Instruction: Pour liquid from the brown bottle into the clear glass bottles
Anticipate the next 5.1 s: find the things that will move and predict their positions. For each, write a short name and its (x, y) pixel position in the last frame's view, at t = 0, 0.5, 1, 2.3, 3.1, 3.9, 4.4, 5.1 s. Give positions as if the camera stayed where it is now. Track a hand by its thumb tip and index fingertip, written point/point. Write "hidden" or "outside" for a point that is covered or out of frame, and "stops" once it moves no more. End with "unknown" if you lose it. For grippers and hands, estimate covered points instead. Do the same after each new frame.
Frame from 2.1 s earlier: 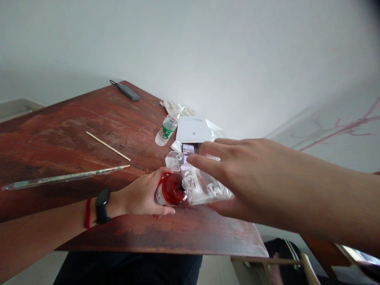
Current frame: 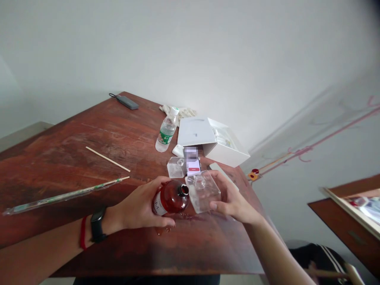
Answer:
brown round bottle: (170, 199) (163, 189) (162, 185) (160, 184) (168, 186) stops
larger clear square bottle: (203, 192) (195, 194) (190, 191) (185, 188) stops
left hand: (174, 227)/(175, 186) (170, 211)/(166, 177) (167, 204)/(163, 172) (165, 199)/(164, 182) (156, 189)/(163, 168) (144, 158)/(150, 162) (151, 159)/(149, 165) (151, 164)/(150, 168)
right hand: (208, 209)/(201, 180) (196, 215)/(189, 183) (186, 209)/(189, 182) (185, 200)/(191, 175) (208, 175)/(213, 189) (204, 185)/(201, 197) (199, 191)/(199, 202) (200, 197)/(208, 207)

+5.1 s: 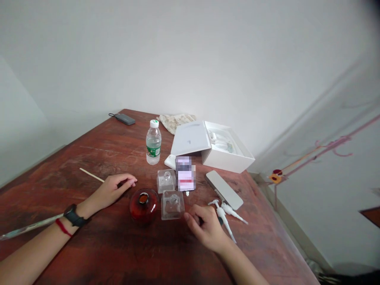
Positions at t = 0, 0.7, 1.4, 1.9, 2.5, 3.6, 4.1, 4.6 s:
bare wooden chopstick: (96, 177) (96, 177) (96, 177) (99, 177) (103, 176) (116, 161) (131, 157) (156, 160)
left hand: (134, 180)/(135, 184) (112, 181)/(115, 180) (108, 187)/(116, 186) (104, 183)/(100, 171) (101, 174)/(101, 177) (112, 165)/(113, 156) (128, 168)/(134, 165) (162, 181)/(160, 166)
right hand: (185, 215)/(194, 227) (183, 214)/(193, 229) (180, 215)/(191, 229) (179, 215)/(185, 227) (178, 218)/(185, 231) (177, 220)/(182, 229) (176, 222)/(180, 231) (175, 226)/(178, 233)

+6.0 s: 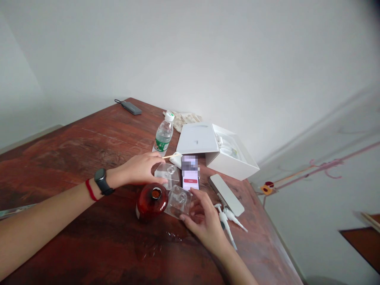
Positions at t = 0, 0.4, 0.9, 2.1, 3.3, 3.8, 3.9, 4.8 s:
larger clear square bottle: (179, 203) (190, 205) (200, 207) (189, 206) (192, 207) stops
smaller clear square bottle: (167, 176) (157, 174) (146, 179) (135, 182) stops
bare wooden chopstick: (160, 158) (154, 155) (141, 161) (120, 169) (118, 142) (131, 152) (134, 154) (137, 163)
left hand: (167, 182)/(165, 169) (156, 180)/(157, 167) (142, 188)/(148, 173) (128, 174)/(132, 167) (121, 150)/(98, 108) (132, 160)/(121, 121) (134, 162)/(130, 127) (129, 162)/(141, 147)
right hand: (184, 215)/(188, 191) (197, 214)/(198, 189) (210, 218)/(206, 192) (198, 218)/(198, 193) (210, 207)/(211, 185) (210, 208)/(212, 185) (207, 210)/(209, 186) (207, 211)/(204, 202)

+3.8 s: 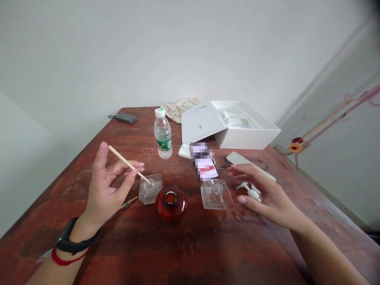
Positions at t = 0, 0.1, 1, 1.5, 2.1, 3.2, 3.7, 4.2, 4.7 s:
brown round bottle: (171, 205) (171, 205) (171, 205) (171, 205) (173, 208) (176, 178) (173, 182) (168, 184) (169, 184)
bare wooden chopstick: (131, 165) (135, 167) (141, 175) (135, 177) (135, 179) (128, 181) stops
left hand: (136, 172)/(106, 140) (139, 174)/(118, 142) (133, 176)/(138, 158) (131, 180)/(142, 162) (131, 183)/(141, 158) (121, 189)/(140, 160) (116, 190)/(141, 160) (114, 191)/(142, 161) (114, 185)/(141, 159)
right hand: (235, 193)/(229, 169) (232, 196)/(226, 171) (233, 198)/(226, 190) (184, 251)/(189, 190) (167, 230)/(172, 189) (170, 197)/(166, 164) (167, 200)/(162, 168) (165, 200)/(157, 172) (165, 200)/(157, 174)

